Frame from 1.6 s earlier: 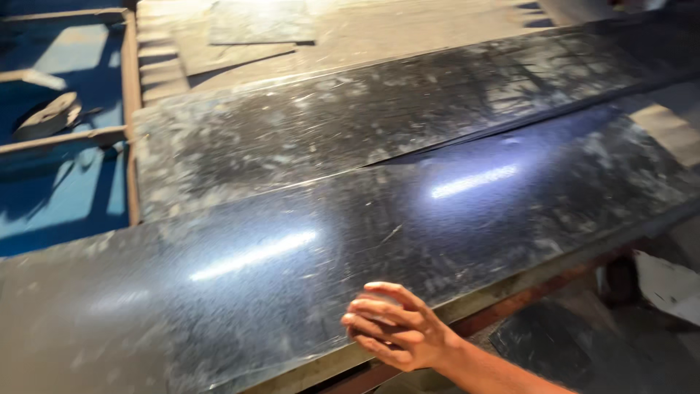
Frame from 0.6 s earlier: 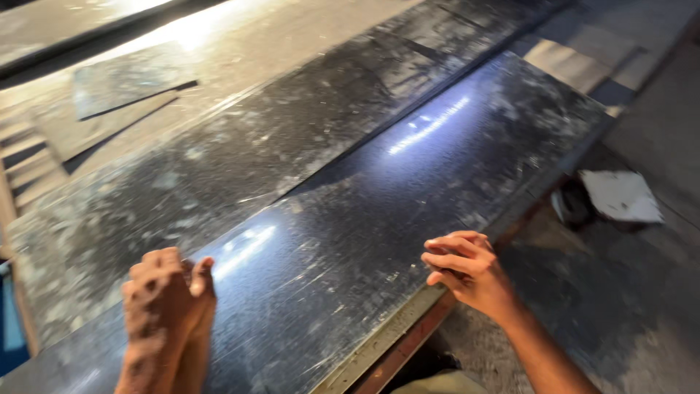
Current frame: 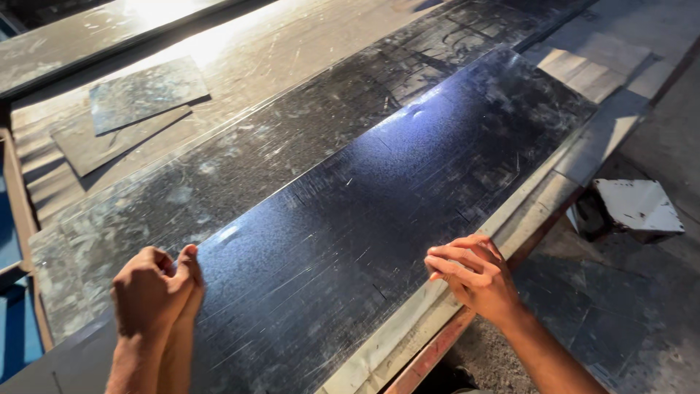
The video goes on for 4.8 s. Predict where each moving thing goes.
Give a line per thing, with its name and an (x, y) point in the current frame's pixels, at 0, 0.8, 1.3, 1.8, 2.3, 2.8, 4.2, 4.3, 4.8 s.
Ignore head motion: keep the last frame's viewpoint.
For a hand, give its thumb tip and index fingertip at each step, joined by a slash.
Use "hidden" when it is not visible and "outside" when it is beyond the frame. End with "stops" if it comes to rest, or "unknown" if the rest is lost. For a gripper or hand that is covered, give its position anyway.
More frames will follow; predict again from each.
long galvanized metal sheet: (323, 268) outside outside outside outside outside outside stops
left hand: (186, 256)/(164, 265) outside outside outside outside outside outside outside outside
right hand: (442, 273)/(432, 261) (205, 291)/(163, 278) (59, 325)/(75, 317) (19, 358)/(47, 346) (16, 360)/(12, 348) (3, 379)/outside (27, 343)/outside (45, 326)/(32, 331) (55, 319)/(69, 325)

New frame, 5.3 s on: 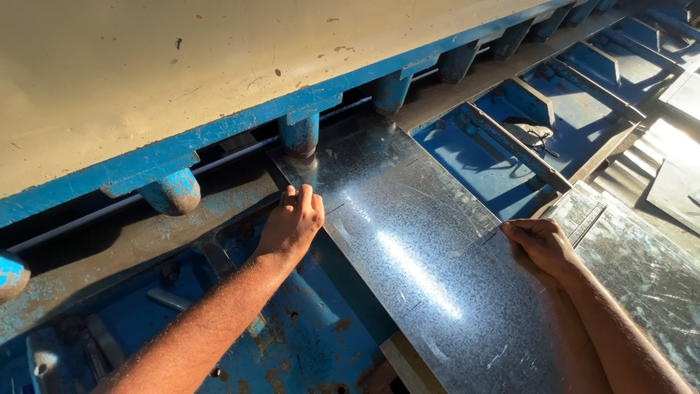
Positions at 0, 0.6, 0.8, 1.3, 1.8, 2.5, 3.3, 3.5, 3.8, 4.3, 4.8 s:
long galvanized metal sheet: (437, 274) (430, 250) (433, 246) (437, 251) (434, 273) (422, 262) (417, 261) (417, 262) (418, 261) (431, 263) (428, 263)
left hand: (301, 205)/(304, 205) (303, 204)/(307, 198) (303, 202)/(307, 196) (307, 207)/(311, 199) (308, 209)/(310, 194) (340, 238)/(346, 223) (336, 239)/(344, 224) (336, 239)/(343, 223) (338, 243)/(346, 226) (350, 255)/(358, 242) (352, 248)/(355, 235)
right hand: (509, 225)/(501, 236) (511, 226)/(506, 227) (512, 225)/(510, 226) (515, 227)/(513, 227) (502, 222)/(498, 227) (439, 183)/(448, 158) (438, 180)/(449, 155) (438, 179)/(447, 154) (439, 182)/(450, 156) (475, 201)/(493, 173) (453, 189)/(467, 158)

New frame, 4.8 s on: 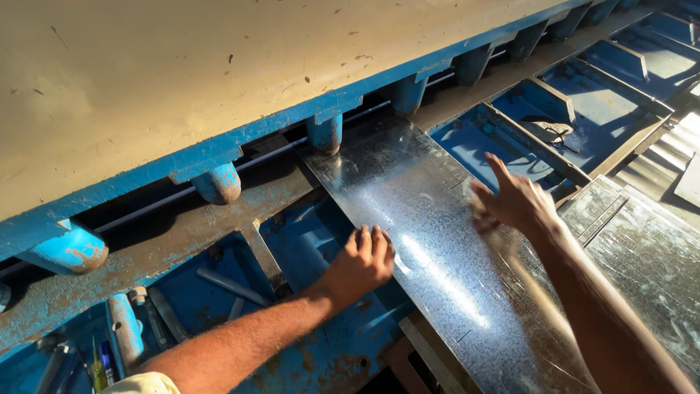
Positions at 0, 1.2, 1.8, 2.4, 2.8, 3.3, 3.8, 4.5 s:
left hand: (375, 242)/(378, 230) (355, 216)/(356, 212) (356, 215)/(356, 211) (355, 214)/(355, 212) (353, 215)/(355, 211) (352, 216)/(355, 211) (353, 213)/(354, 208) (356, 212)/(357, 206)
right hand: (474, 187)/(489, 157) (468, 189)/(470, 177) (466, 187)/(465, 175) stops

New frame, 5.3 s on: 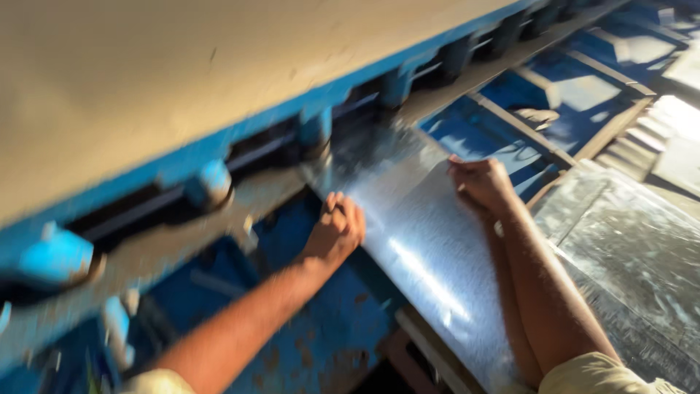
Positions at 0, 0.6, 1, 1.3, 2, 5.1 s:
long galvanized metal sheet: (432, 252) (423, 243) (417, 232) (412, 231) (433, 240) (483, 324)
right hand: (455, 172)/(454, 167) (456, 169)/(460, 155) (443, 146)/(473, 125) (415, 131)/(454, 116) (464, 178)/(477, 173) outside

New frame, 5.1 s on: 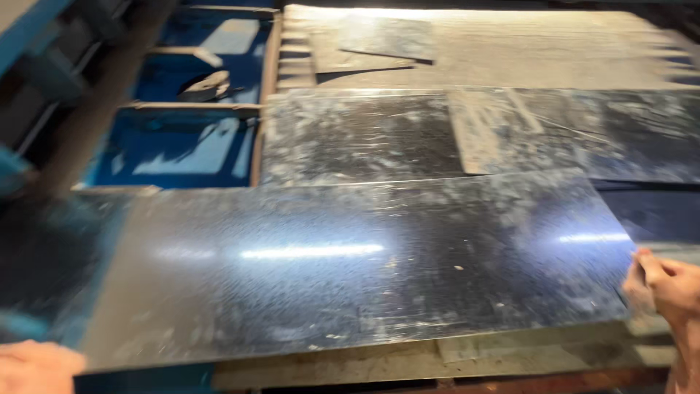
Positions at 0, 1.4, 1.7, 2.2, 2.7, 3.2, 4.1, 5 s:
long galvanized metal sheet: (323, 271) (215, 265) (215, 266) (218, 265) (217, 264) (217, 267) (221, 272) (211, 274)
right hand: (637, 257)/(626, 264) (252, 189)/(247, 185) (247, 188)/(243, 185) (244, 188)/(242, 185) (245, 187)/(243, 184) (241, 189)/(239, 187) stops

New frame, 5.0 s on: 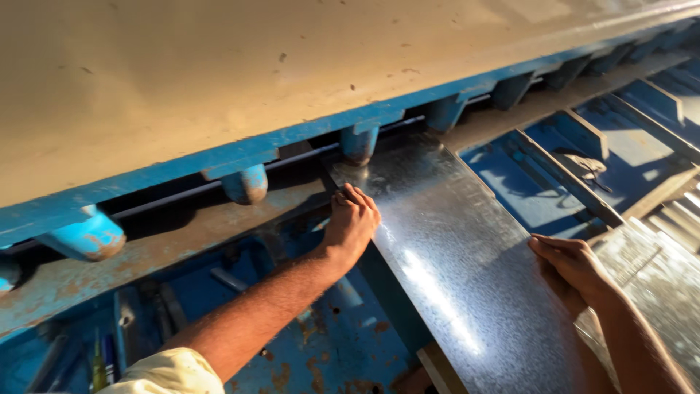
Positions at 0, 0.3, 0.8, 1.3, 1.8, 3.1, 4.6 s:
left hand: (352, 206)/(354, 185) (356, 206)/(356, 185) (352, 200)/(356, 181) (350, 199)/(356, 181) (356, 199)/(360, 182) (363, 232)/(373, 216) (369, 231)/(368, 219)
right hand: (536, 246)/(530, 244) (536, 243)/(534, 240) (528, 232)/(525, 230) (528, 230)/(523, 232) (531, 234)/(527, 234) (533, 238)/(530, 237) (540, 250)/(545, 229)

